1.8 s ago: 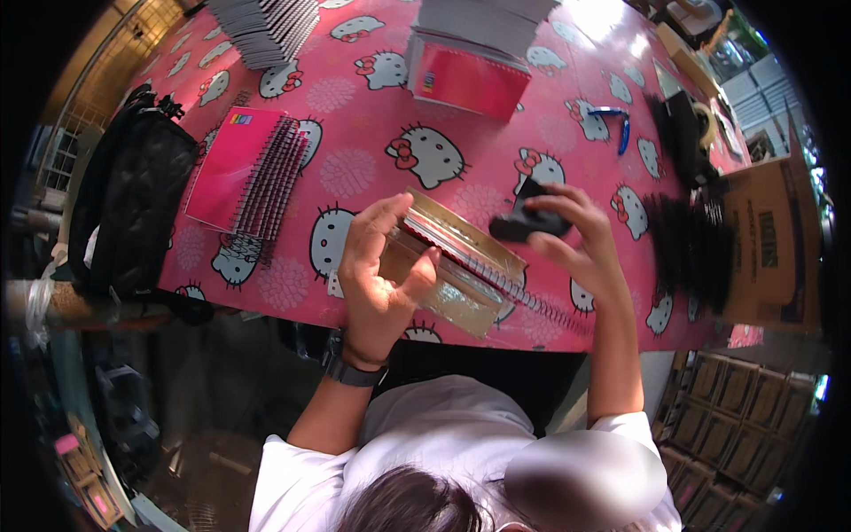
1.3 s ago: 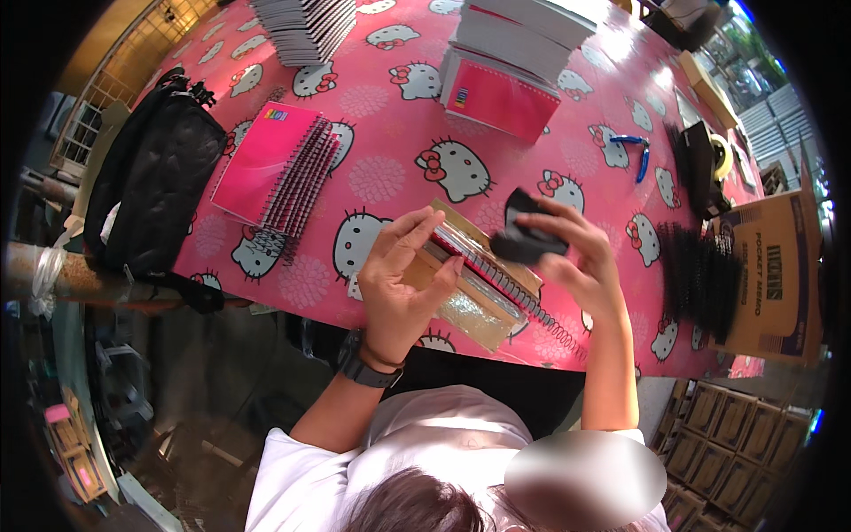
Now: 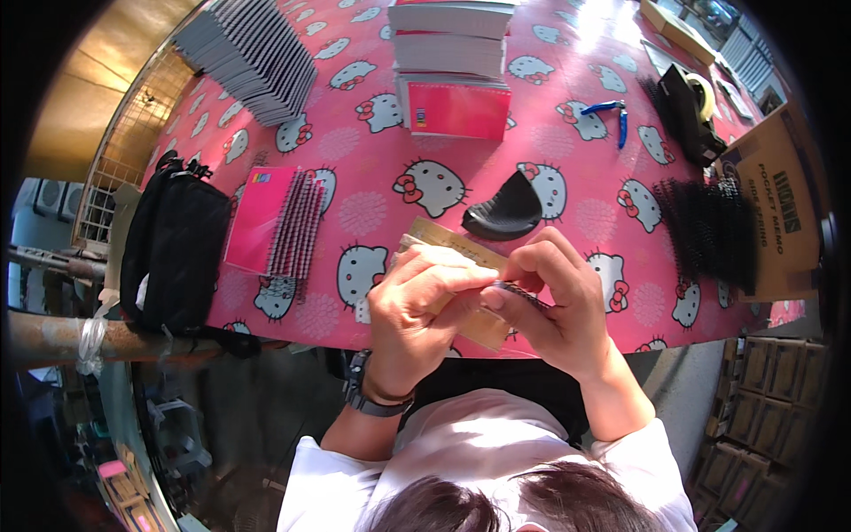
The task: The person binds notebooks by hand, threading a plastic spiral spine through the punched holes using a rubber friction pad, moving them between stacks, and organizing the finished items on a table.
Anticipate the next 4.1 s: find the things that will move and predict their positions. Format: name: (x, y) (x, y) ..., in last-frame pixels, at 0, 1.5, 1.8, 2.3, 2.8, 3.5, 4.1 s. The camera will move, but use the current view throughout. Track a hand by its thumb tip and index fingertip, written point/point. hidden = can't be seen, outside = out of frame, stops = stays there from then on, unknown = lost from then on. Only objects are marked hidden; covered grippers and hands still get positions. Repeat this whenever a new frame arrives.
pink notebook: (495, 287) (258, 217) stops
pink notebook: (457, 110) (456, 115) (462, 116) (461, 123) (459, 121) (454, 277) (443, 273)
left hand: (482, 293)/(488, 273) (437, 127)/(447, 88) (439, 125)/(447, 93) (437, 124)/(444, 97) (438, 122)/(446, 89) (405, 257)/(408, 244) (400, 259)/(381, 223)
right hand: (486, 299)/(505, 271) (497, 145)/(515, 111) (488, 141)/(505, 107) (482, 151)/(499, 114) (472, 150)/(492, 108) (505, 301)/(507, 279) (491, 285)/(492, 247)

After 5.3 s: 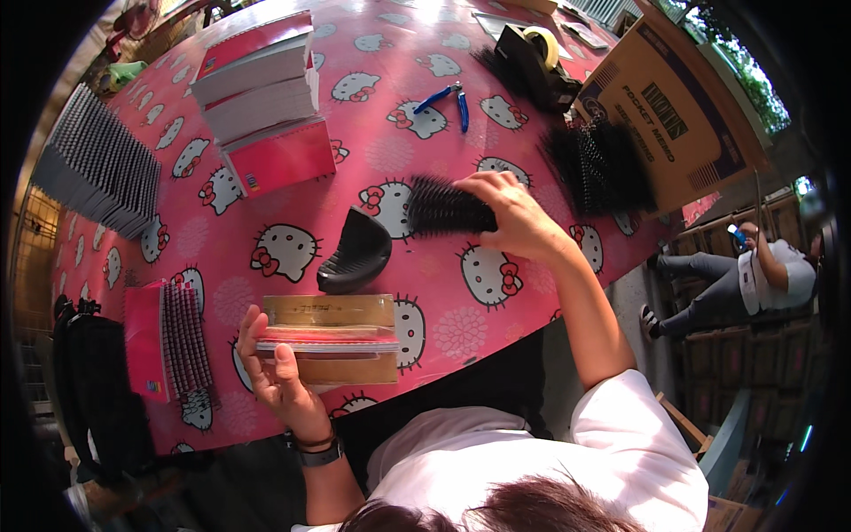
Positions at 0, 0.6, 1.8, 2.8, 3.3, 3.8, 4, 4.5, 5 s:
black rubber friction pad: (356, 253) (356, 253) (356, 253) (356, 254) (429, 335) (392, 337) (381, 291) (337, 331) (340, 249)
pink notebook: (328, 342) (328, 342) (332, 340) (321, 334) (321, 343) (310, 341) (310, 341) (294, 338) (314, 341)
black spiral coil: hidden hidden (445, 324) (434, 347) (403, 349) (360, 343) (412, 337) (385, 354) (367, 334)
bunch of black spiral coils: (452, 209) (442, 154) (454, 160) stops
left hand: (279, 348)/(260, 316) (280, 348)/(265, 317) (386, 342)/(385, 327) (416, 348)/(402, 327) (378, 349)/(345, 302) (331, 340)/(263, 304) (328, 343)/(269, 309) (329, 336)/(265, 308) (314, 340)/(281, 312)
right hand: (488, 234)/(459, 184) (454, 209)/(441, 181) (433, 338)/(402, 320) (370, 283)/(355, 233) (513, 365)/(421, 326) (446, 367)/(388, 323) (397, 322)/(369, 278) (357, 361)/(327, 312) (345, 282)/(332, 234)

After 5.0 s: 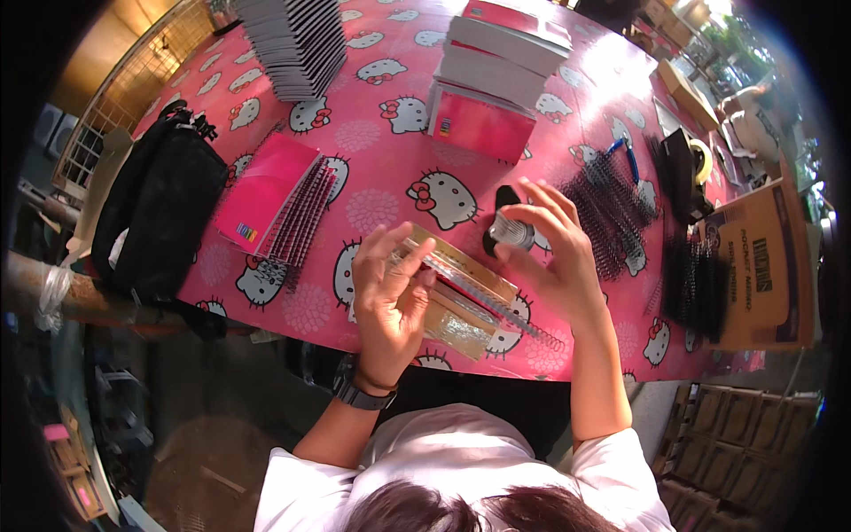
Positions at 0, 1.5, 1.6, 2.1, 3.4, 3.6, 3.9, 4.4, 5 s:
pink notebook: (460, 285) (268, 197) (270, 192) (256, 197) stops
pink notebook: (483, 126) (483, 126) (483, 126) (483, 126) (475, 137) (476, 139) (477, 140) (467, 250) (454, 281)
left hand: (441, 285)/(432, 245) (315, 181)/(296, 125) (314, 187)/(289, 125) (383, 184)/(379, 111) (457, 149)/(470, 101) (457, 148)/(471, 104) (457, 149)/(474, 106) (426, 221)/(431, 197) (428, 263)/(408, 219)
right hand: (497, 254)/(510, 211) (522, 287)/(527, 251) (524, 287)/(529, 251) (518, 241)/(522, 212) (484, 168)/(518, 131) (485, 180)/(517, 135) (491, 177)/(510, 144) (506, 289)/(512, 264) (497, 300)/(506, 256)

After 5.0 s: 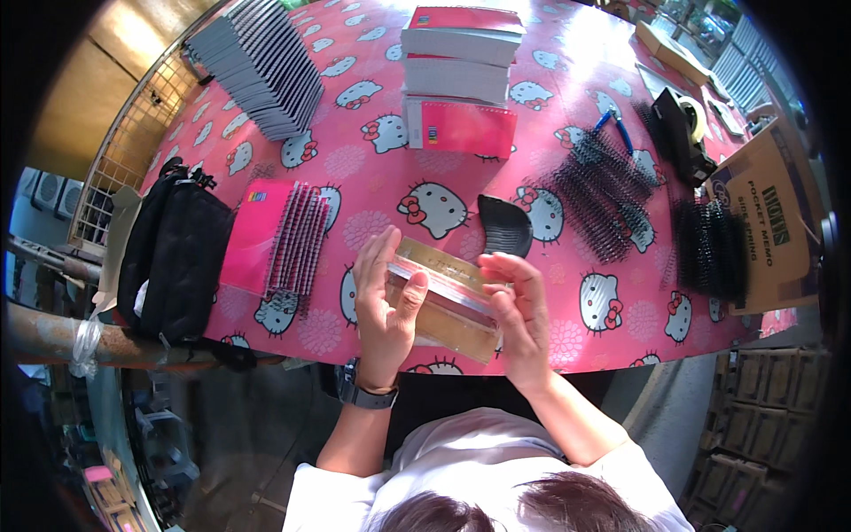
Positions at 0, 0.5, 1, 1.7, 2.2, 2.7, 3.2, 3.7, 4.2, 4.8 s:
black rubber friction pad: (505, 226) (505, 226) (505, 226) (505, 226) (505, 226) (480, 233) (552, 262) (533, 286) (514, 267) (481, 269)
pink notebook: (445, 289) (458, 297) (455, 300) (459, 303) (450, 292) (447, 288) (458, 290) (457, 291) (448, 283) (447, 284)
black spiral coil: hidden hidden (576, 309) (564, 328) (559, 338) (561, 360) (567, 356) (550, 340) (541, 333) (499, 311)
left hand: (420, 275)/(397, 235) (419, 278)/(419, 247) (496, 325)/(507, 311) (494, 327)/(504, 317) (518, 344)/(528, 322) (522, 335)/(521, 322) (525, 337)/(521, 315) (472, 314)/(447, 251) (444, 300)/(403, 246) (437, 295)/(406, 250)
right hand: (490, 301)/(495, 255) (558, 232)/(564, 220) (569, 321)/(561, 294) (557, 336)/(545, 317) (546, 302)/(533, 261) (494, 274)/(485, 224) (583, 284)/(550, 252) (558, 326)/(544, 285) (530, 302)/(526, 260) (499, 292)/(479, 258)

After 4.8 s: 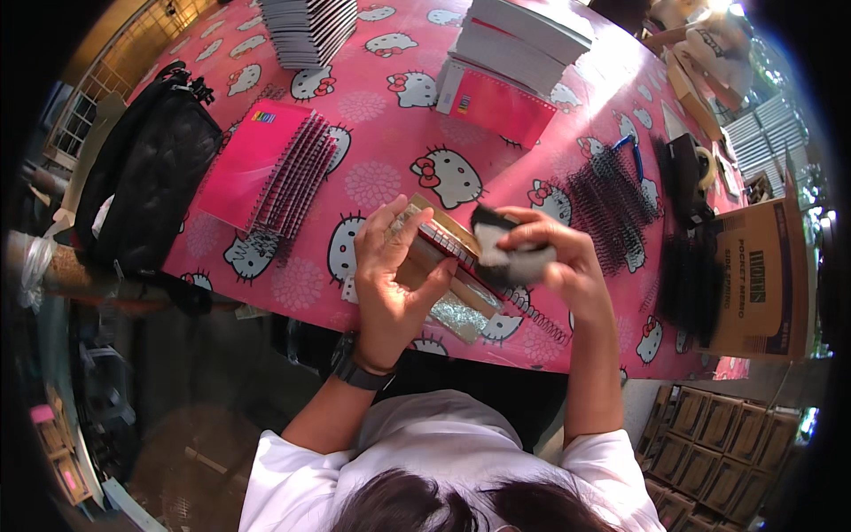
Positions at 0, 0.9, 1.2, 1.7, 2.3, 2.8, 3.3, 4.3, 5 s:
black rubber friction pad: (508, 250) (513, 217) stops
pink notebook: (455, 257) (495, 275) (486, 269) (240, 164) (251, 156) stops
pink notebook: (499, 106) (499, 106) (499, 106) (499, 106) (495, 106) (486, 125) (492, 274) (480, 273) (469, 269)
black spiral coil: (516, 297) (519, 283) (509, 263) hidden hidden hidden hidden hidden hidden
left hand: (446, 266)/(426, 210) (492, 279)/(494, 263) (500, 262)/(490, 243) (208, 191)/(174, 186) (465, 107)/(469, 66) (444, 121)/(446, 70) (443, 247)/(447, 224) (514, 308)/(509, 230) (517, 306)/(539, 255)
right hand: (525, 277)/(502, 239) (492, 284)/(515, 268) (495, 288)/(517, 247) (560, 256)/(573, 225) (519, 125)/(553, 109) (515, 150)/(524, 131) (519, 313)/(530, 295) (592, 226)/(596, 202) (559, 329)/(560, 313)

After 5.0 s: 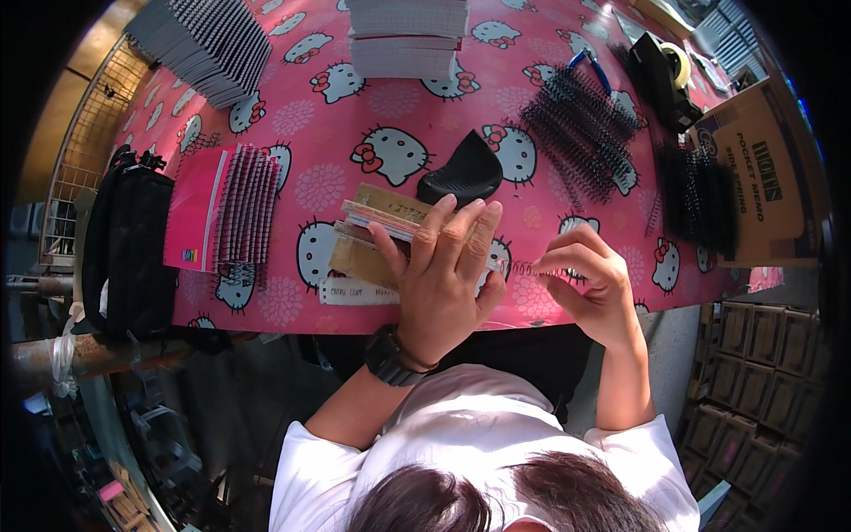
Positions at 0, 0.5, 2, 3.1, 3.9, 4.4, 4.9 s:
black rubber friction pad: (464, 172) (464, 172) (502, 215) (448, 214) (438, 180) stops
pink notebook: (425, 242) (421, 240) (405, 237) (406, 235) (426, 239) (449, 240) (447, 248)
black spiral coil: (548, 271) (542, 291) (524, 287) (484, 271) (460, 249) (475, 244) (462, 235)
left hand: (492, 265)/(494, 207) (491, 279)/(485, 266) (405, 252)/(356, 178) (407, 253)/(366, 194) (384, 229)/(372, 193) (427, 241)/(426, 221) (436, 241)/(434, 227)
right hand: (544, 279)/(537, 263) (513, 250)/(494, 219) (502, 262)/(494, 215) (463, 251)/(446, 209) (436, 205)/(443, 154) (459, 239)/(448, 210) (461, 247)/(458, 216)

